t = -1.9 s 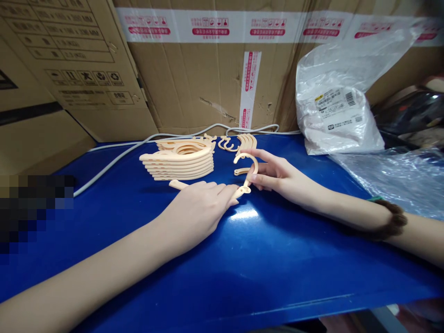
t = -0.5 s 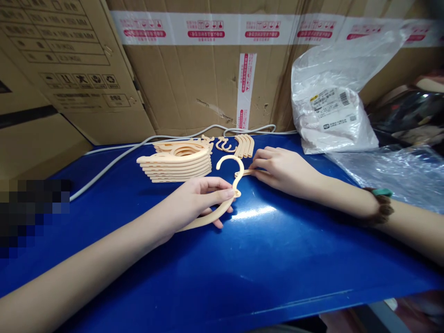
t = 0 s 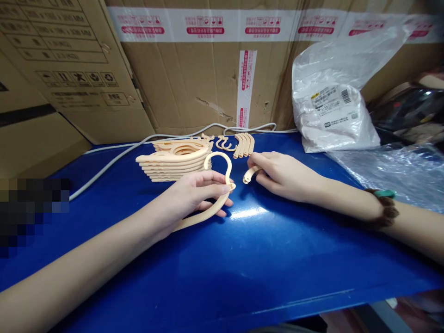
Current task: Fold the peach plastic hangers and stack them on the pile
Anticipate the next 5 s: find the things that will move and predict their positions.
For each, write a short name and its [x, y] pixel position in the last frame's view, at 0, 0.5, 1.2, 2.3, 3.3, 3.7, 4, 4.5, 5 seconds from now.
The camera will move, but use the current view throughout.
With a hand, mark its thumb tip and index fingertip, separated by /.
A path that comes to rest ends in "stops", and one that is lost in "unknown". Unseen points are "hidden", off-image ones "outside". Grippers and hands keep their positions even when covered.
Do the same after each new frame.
peach plastic hanger with hook: [221, 194] [220, 193] [223, 194] [225, 192] [228, 193] [232, 191] stops
peach curved hanger arm: [253, 172] [249, 182] [246, 194] [253, 194] [256, 195] [253, 196] [254, 194] [256, 183] [247, 178]
left hand: [235, 188]/[232, 187] [230, 184]/[233, 185] [237, 189]/[238, 193] [231, 191]/[234, 197] [238, 194]/[236, 199] [229, 198]/[228, 198] stops
right hand: [256, 174]/[253, 174] [252, 180]/[258, 188] [240, 202]/[250, 199] [235, 201]/[250, 208] [236, 200]/[251, 207] [236, 199]/[246, 204] [234, 202]/[242, 195] [233, 198]/[245, 171] [234, 196]/[239, 174]

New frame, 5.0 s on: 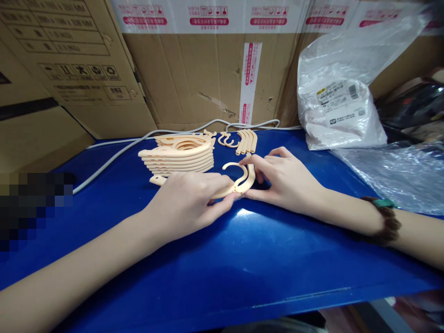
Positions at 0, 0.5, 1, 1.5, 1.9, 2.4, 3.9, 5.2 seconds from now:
peach plastic hanger with hook: [237, 185] [240, 187] [240, 188] [240, 195] [240, 196] [242, 196] [263, 190] [255, 177]
peach curved hanger arm: [250, 174] [246, 170] [244, 172] [244, 173] [246, 172] [249, 170] [255, 169] [254, 164]
left hand: [234, 194]/[230, 194] [236, 198]/[234, 196] [238, 201]/[227, 202] [242, 208]/[220, 210] [235, 211]/[225, 213] [237, 213]/[230, 212] [238, 205]/[252, 203] unknown
right hand: [237, 191]/[242, 169] [246, 183]/[236, 174] [253, 179]/[238, 179] [254, 184]/[239, 185] [256, 188]/[243, 193] [247, 185]/[253, 197] [265, 180]/[251, 171] [271, 190]/[265, 194]

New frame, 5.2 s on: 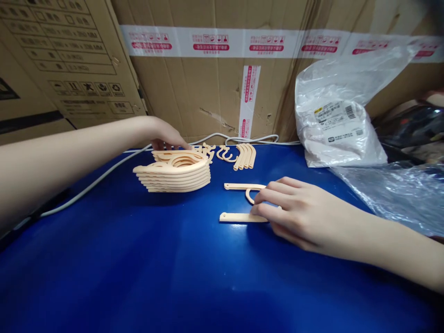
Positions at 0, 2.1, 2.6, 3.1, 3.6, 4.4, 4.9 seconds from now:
peach plastic hanger with hook: [250, 201] [250, 201] [250, 201] [250, 201] [251, 201] [269, 187] [266, 192]
peach curved hanger arm: [248, 187] [248, 187] [248, 187] [248, 187] [254, 186] [271, 167] [266, 177]
small peach hanger clip piece: hidden hidden hidden hidden [221, 62] [221, 210] [231, 209]
right hand: [265, 218]/[259, 220] [251, 225]/[253, 224] [251, 224]/[253, 225] [251, 225]/[254, 225] [258, 222]/[257, 226] [267, 212]/[261, 204] [258, 221]/[251, 214]

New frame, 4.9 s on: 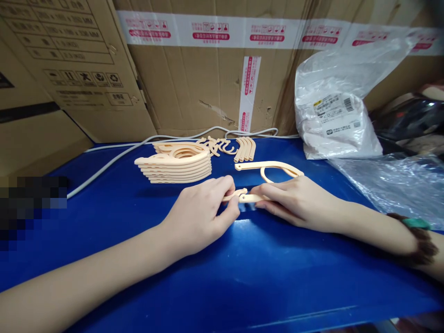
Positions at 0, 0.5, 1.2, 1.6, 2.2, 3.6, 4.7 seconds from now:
small peach hanger clip piece: [234, 194] [232, 199] [236, 196] [235, 200] [239, 202] [234, 210] hidden
left hand: [237, 197]/[228, 206] [230, 199]/[223, 212] [235, 199]/[226, 213] [239, 206]/[228, 216] [233, 202]/[224, 212] [237, 209]/[225, 216] [237, 211]/[224, 218]
right hand: [260, 205]/[253, 200] [260, 205]/[256, 202] [262, 208]/[253, 202] [261, 208]/[253, 203] [260, 209]/[255, 205] [258, 213]/[251, 209] [258, 215]/[251, 210]

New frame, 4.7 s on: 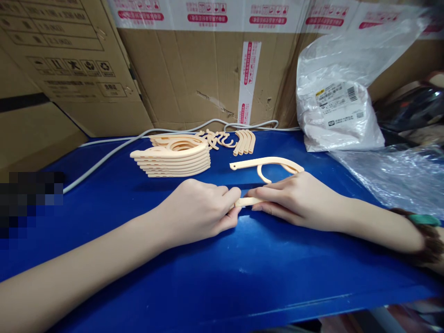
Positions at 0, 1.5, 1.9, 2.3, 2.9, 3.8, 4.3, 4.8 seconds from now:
peach plastic hanger with hook: [265, 179] [259, 178] [260, 182] [263, 181] [268, 189] [266, 187] stops
peach curved hanger arm: [266, 161] [254, 167] [253, 168] [258, 156] stops
small peach hanger clip piece: hidden hidden hidden [230, 213] [236, 225] [237, 184] [244, 186] [256, 195]
left hand: [236, 203]/[223, 210] [232, 195]/[225, 197] [232, 201]/[224, 208] [238, 213]/[229, 212] [260, 263]/[234, 211] [249, 218]/[245, 200] [249, 215]/[240, 192] [245, 207]/[242, 202]
right hand: [257, 207]/[251, 202] [267, 174]/[259, 177] [266, 176]/[260, 181] [266, 171]/[258, 172] [266, 171]/[255, 170] stops

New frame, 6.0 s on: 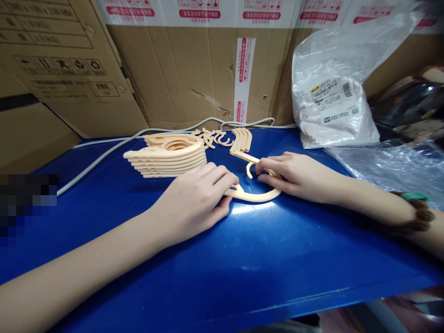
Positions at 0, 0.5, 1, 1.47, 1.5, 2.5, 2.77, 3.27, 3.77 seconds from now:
peach plastic hanger with hook: [253, 180] [252, 191] [242, 197] [236, 197] [236, 197] [227, 193] [226, 195] [226, 196] [223, 198]
peach curved hanger arm: [251, 159] [248, 173] [248, 180] [248, 189] [248, 189] [234, 204] [233, 214] stops
small peach hanger clip piece: [237, 189] [236, 183] [232, 180] stops
left hand: [230, 192]/[234, 188] [225, 188]/[231, 186] [217, 183]/[221, 180] [231, 187]/[227, 178] [232, 189]/[228, 178] [219, 183]/[225, 181] [217, 183]/[224, 184] [213, 180]/[226, 183] [213, 184]/[225, 183]
right hand: [260, 179]/[259, 179] [257, 196]/[259, 197] [257, 220]/[252, 209] [252, 220]/[245, 213] [252, 220]/[245, 213] [253, 197]/[250, 193] [257, 212]/[256, 211] [227, 140]/[224, 135] [205, 144]/[211, 143]

